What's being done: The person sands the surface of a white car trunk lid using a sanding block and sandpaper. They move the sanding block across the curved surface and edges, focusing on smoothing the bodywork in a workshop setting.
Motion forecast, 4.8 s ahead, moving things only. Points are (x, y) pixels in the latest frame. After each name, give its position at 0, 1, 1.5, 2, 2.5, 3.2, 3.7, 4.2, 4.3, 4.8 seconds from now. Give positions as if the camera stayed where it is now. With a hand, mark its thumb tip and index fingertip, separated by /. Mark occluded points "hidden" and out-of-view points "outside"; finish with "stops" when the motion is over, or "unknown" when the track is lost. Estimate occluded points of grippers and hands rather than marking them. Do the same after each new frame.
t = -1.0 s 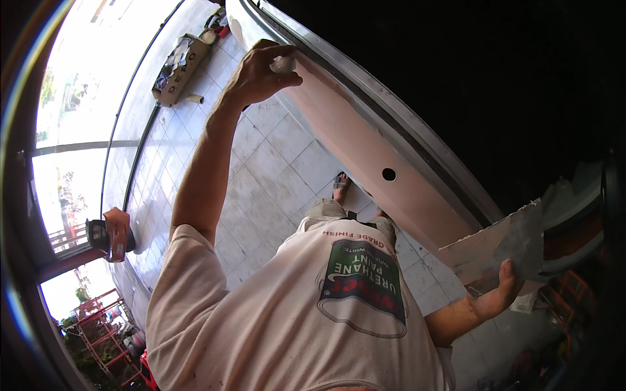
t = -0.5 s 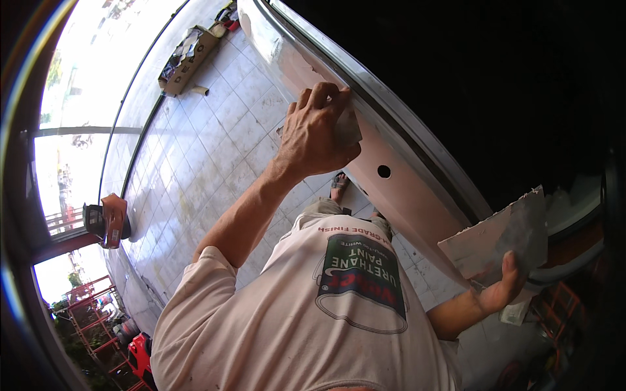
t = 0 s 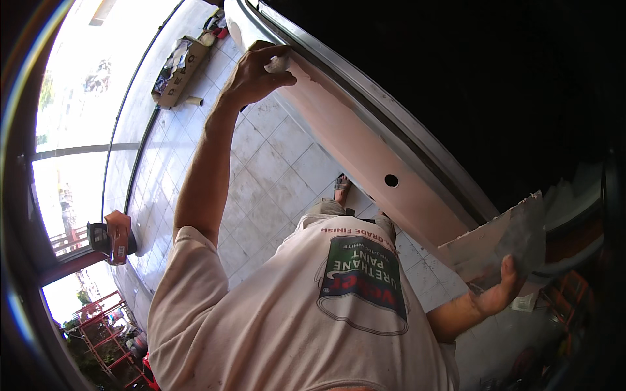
small putty spreader blade: (278, 64) (373, 171) (283, 117) (290, 73) (332, 126) (272, 130) (283, 66) (267, 53) (288, 52) (306, 99)
large flat metal plate with filler: (495, 244) (489, 233) (473, 228) (481, 233) (486, 225) (497, 237) (444, 270) (419, 306) (415, 323) (391, 336)
left hand: (294, 81)/(290, 49) (368, 195)/(386, 142) (278, 131)/(302, 115) (288, 86)/(306, 64) (331, 137)/(358, 117) (272, 140)/(288, 125) (295, 76)/(309, 61) (272, 61)/(280, 44) (297, 68)/(305, 48) (308, 110)/(325, 96)
right hand: (508, 262)/(513, 242) (499, 260)/(506, 228) (478, 241)/(475, 202) (447, 282)/(490, 240) (484, 250)/(492, 227) (483, 248)/(489, 205) (435, 295)/(467, 265) (409, 325)/(435, 313) (405, 335)/(428, 325) (375, 342)/(398, 342)

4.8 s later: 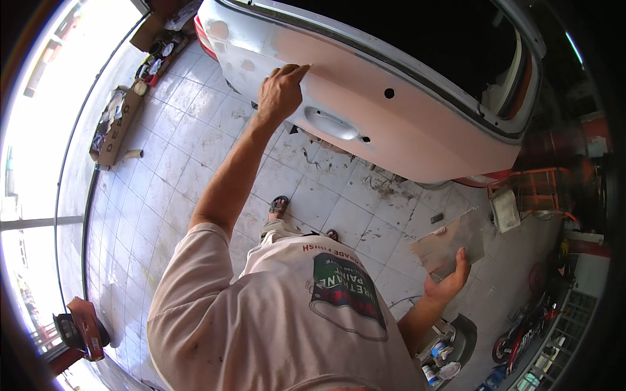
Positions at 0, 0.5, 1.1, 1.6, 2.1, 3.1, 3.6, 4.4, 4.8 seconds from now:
small putty spreader blade: (293, 70) (285, 43) (274, 55) (326, 73) (329, 91) (233, 44) (224, 32) (244, 60) (216, 34)
large flat metal plate with filler: (449, 245) (419, 237) (442, 144) (454, 137) (393, 106) (422, 35) stops
left hand: (297, 78)/(310, 65) (298, 50)/(301, 37) (278, 63)/(285, 48) (328, 75)/(334, 59) (332, 103)/(343, 81) (233, 49)/(240, 35) (229, 35)/(233, 27) (239, 66)/(244, 50) (216, 41)/(223, 30)
right hand: (440, 261)/(458, 247) (425, 250)/(435, 233) (445, 174)/(450, 146) (461, 162)/(465, 137) (400, 102)/(391, 101) (417, 38)/(427, 39) stops

